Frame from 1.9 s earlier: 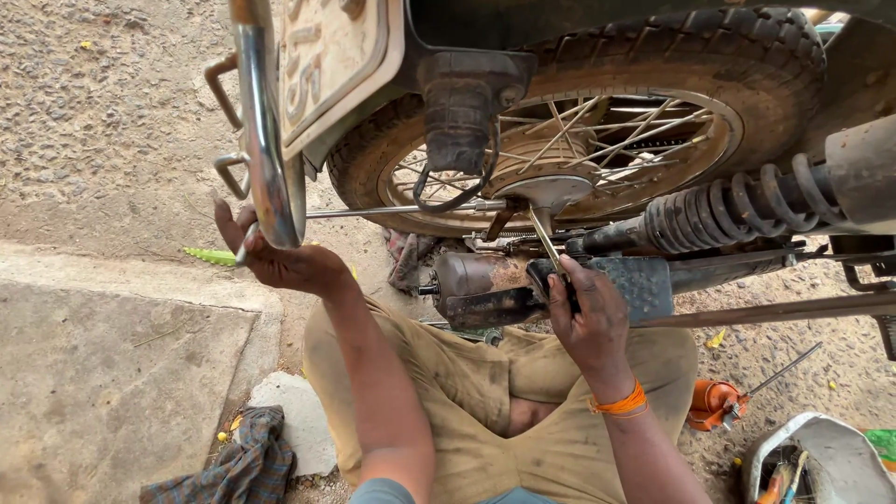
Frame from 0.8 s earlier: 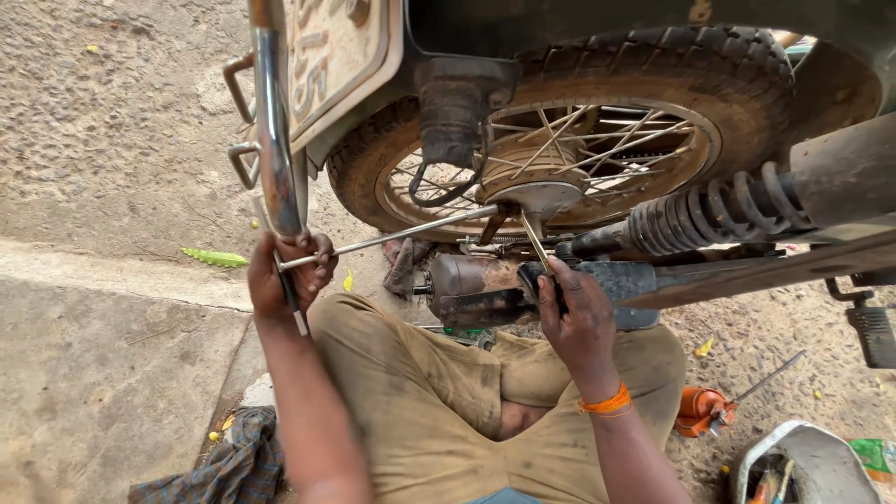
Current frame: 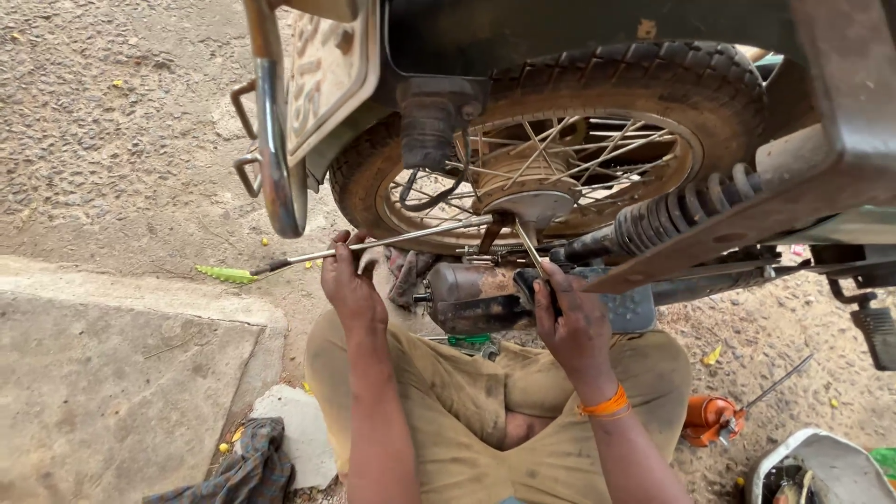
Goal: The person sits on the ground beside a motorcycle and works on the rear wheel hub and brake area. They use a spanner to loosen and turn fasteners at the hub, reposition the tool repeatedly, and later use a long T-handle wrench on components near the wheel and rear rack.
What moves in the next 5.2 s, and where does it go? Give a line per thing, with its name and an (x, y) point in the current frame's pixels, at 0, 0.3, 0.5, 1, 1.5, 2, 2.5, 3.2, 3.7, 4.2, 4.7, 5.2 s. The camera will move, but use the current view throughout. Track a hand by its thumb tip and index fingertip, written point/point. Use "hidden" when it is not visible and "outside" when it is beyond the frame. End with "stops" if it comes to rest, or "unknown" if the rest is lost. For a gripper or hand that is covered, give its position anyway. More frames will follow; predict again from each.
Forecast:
long T-handle socket wrench: (395, 238) (382, 236) (384, 235) (448, 214) (406, 217) (369, 234) (377, 237) (374, 235) (375, 248) (376, 232) (378, 230) (351, 234)
open-ended steel spanner: (531, 251) (532, 253) (531, 253) (563, 246) (565, 251) (545, 260) (543, 259) (546, 261) (546, 261) (544, 257) (545, 254) (545, 248)
left hand: (336, 244)/(343, 233) (349, 238)/(350, 233) (350, 229)/(350, 228) (366, 208)/(307, 222) (327, 221)/(323, 210) (249, 228)/(238, 227) (256, 265)/(261, 234) (264, 271)/(263, 245) (259, 254)/(253, 247) (269, 240)/(271, 225) (257, 239)/(259, 240) (257, 273)/(268, 250)
right hand: (538, 285)/(545, 260) (538, 284)/(544, 263) (539, 285)/(543, 272) (561, 284)/(576, 261) (560, 289)/(575, 265) (541, 281)/(549, 257) (543, 286)/(550, 260) stops

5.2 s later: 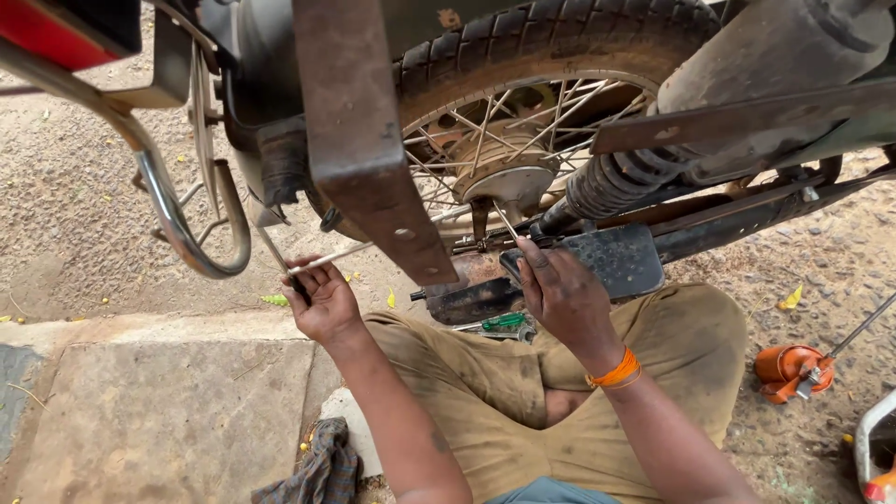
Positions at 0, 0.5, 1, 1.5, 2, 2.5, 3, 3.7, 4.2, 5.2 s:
long T-handle socket wrench: (358, 248) (357, 268) (358, 243) (366, 261) (361, 244) (392, 247) (381, 237) (377, 219) (346, 217) (352, 234)
open-ended steel spanner: (510, 228) (510, 228) (508, 230) (507, 229) (503, 226) (517, 249) (510, 237) (504, 228) (503, 223) (506, 234)
left hand: (285, 297)/(287, 276) (282, 269)/(295, 267) (230, 300)/(243, 273) (264, 281)/(274, 296) (295, 226)/(279, 243) (302, 234)/(284, 260) (301, 223)/(244, 237) (280, 196)/(273, 185) (226, 207)/(219, 184) (255, 240)/(282, 245)
right hand: (521, 262)/(520, 234) (521, 263)/(521, 234) (521, 263)/(520, 234) (520, 262)/(518, 234) (519, 262)/(517, 234) (519, 265)/(517, 240) (524, 266)/(521, 242) (522, 261)/(525, 243) (526, 273)/(530, 259) (514, 261)/(514, 237)

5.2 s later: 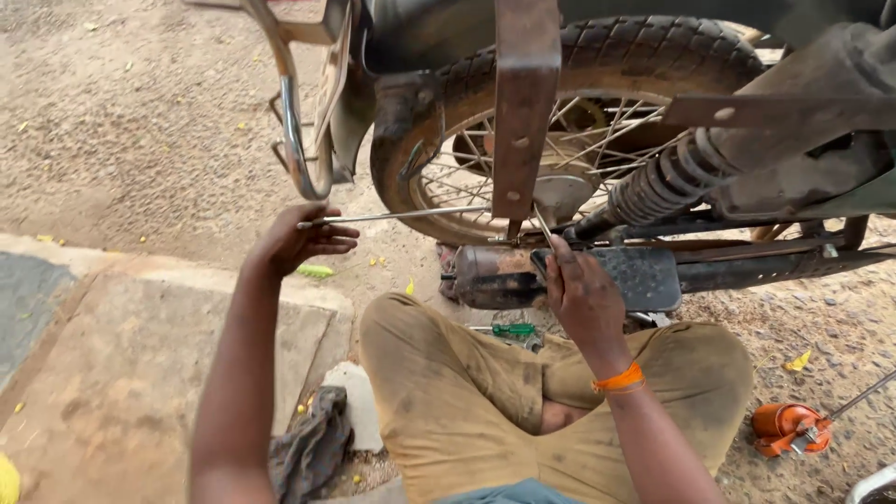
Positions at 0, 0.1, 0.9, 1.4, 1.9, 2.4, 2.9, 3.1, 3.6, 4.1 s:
long T-handle socket wrench: (399, 214) (402, 217) (386, 216) (408, 215) (413, 219) (413, 225) (419, 222) (407, 230) (356, 333) (381, 380)
open-ended steel spanner: (546, 232) (547, 234) (549, 229) (552, 224) (558, 223) (551, 232) (553, 229) (554, 239) (560, 247) (557, 239)
left hand: (314, 200)/(335, 211) (322, 211)/(335, 210) (327, 210)/(324, 226) (327, 220)/(323, 239) (317, 221)/(318, 246) (332, 227)/(330, 251) (338, 224)/(334, 242) (340, 224)/(341, 244) (330, 334)/(336, 341) (379, 385)/(377, 399)
right hand: (549, 259)/(553, 236) (550, 258)/(555, 235) (549, 249)/(559, 253) (553, 245)/(562, 251) (559, 246)/(567, 248) (553, 252)/(561, 258) (555, 250)/(563, 259) (552, 256)/(563, 261) (559, 261)/(570, 271) (556, 252)/(569, 267)

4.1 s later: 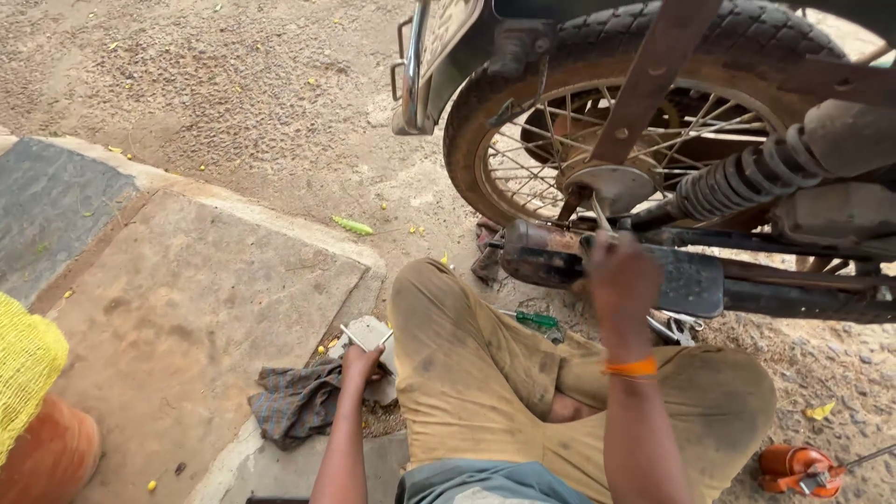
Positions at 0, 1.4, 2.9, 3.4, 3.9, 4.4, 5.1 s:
open-ended steel spanner: (602, 221) (568, 323) (551, 295) (551, 106) outside outside (420, 22)
left hand: (382, 343)/(376, 356) (355, 88)/(378, 67) (423, 113)/(415, 96) (413, 87)/(373, 42) (440, 97)/(405, 51) stops
right hand: (599, 232)/(607, 250) (574, 327)/(587, 333) (565, 312)/(573, 307) (603, 136)/(603, 130) (492, 8)/(477, 4) outside (436, 65)/(428, 45)

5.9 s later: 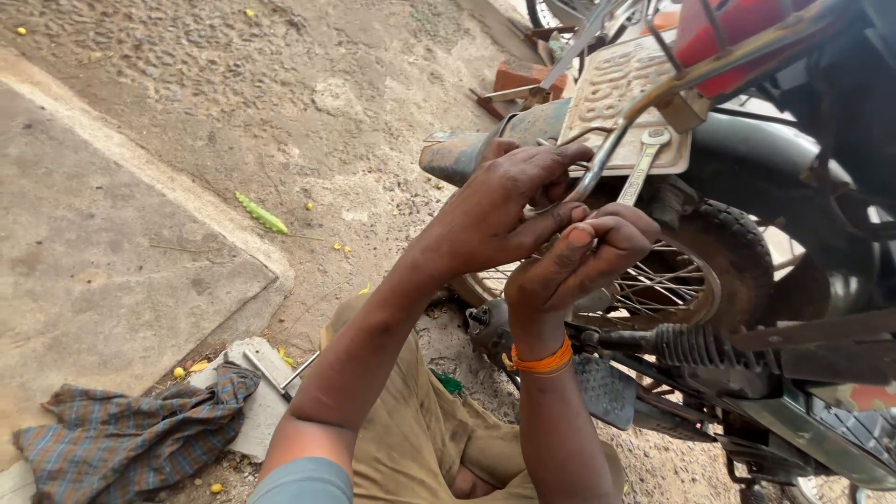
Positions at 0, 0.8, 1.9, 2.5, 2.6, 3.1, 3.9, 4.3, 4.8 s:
open-ended steel spanner: (637, 178) (722, 199) (702, 177) (685, 173) (681, 179) (680, 170) (766, 254) (786, 276) (757, 301)
left hand: (576, 208)/(588, 144) (572, 195)/(570, 157) (583, 225)/(575, 159) (573, 197)/(576, 138) (570, 196)/(578, 137) (562, 182)/(587, 125) (587, 206)/(606, 160) (592, 218)/(612, 171) (646, 246)/(655, 174)
right hand: (592, 229)/(588, 228) (695, 237)/(722, 251) (755, 194)/(791, 197) (813, 223)/(755, 231) (820, 220)/(744, 244) (817, 228)/(729, 241) (737, 273)/(746, 268) (750, 294)/(768, 293) (714, 326)/(739, 333)

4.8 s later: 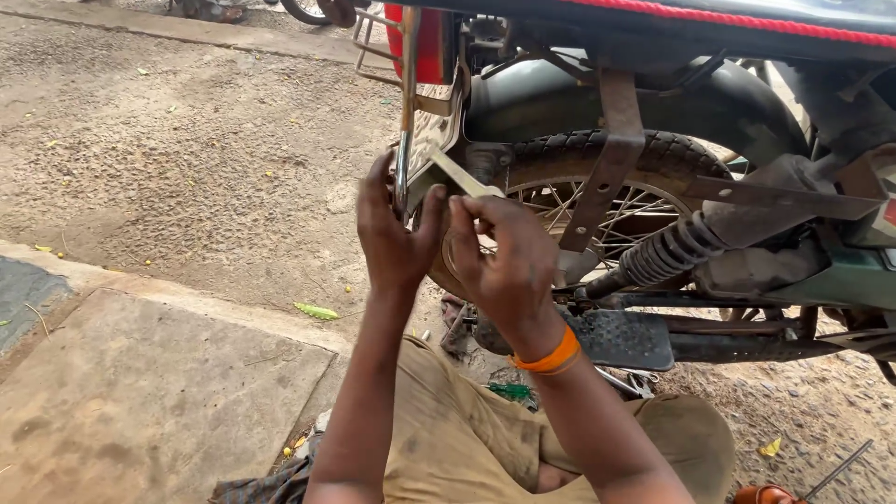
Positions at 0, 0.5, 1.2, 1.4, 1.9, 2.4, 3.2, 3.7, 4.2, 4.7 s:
open-ended steel spanner: (463, 179) (501, 209) (511, 109) (501, 114) (506, 104) (502, 99) (496, 74) (496, 70) (499, 62) (527, 119)
left hand: (436, 185)/(388, 145) (469, 193)/(491, 165) (480, 108)/(438, 22) (484, 120)/(439, 27) (487, 119)/(448, 32) (481, 117)/(448, 36) (486, 118)/(451, 34) (471, 109)/(440, 38) (465, 113)/(434, 46) (485, 112)/(444, 43)
right hand: (452, 209)/(467, 205) (519, 224)/(523, 198) (533, 141)/(535, 146) (512, 147)/(520, 152) (518, 131)/(523, 130) (513, 127)/(519, 131) (500, 91)/(513, 112) (506, 86)/(514, 84) (515, 75)/(521, 74) (543, 136)/(545, 130)

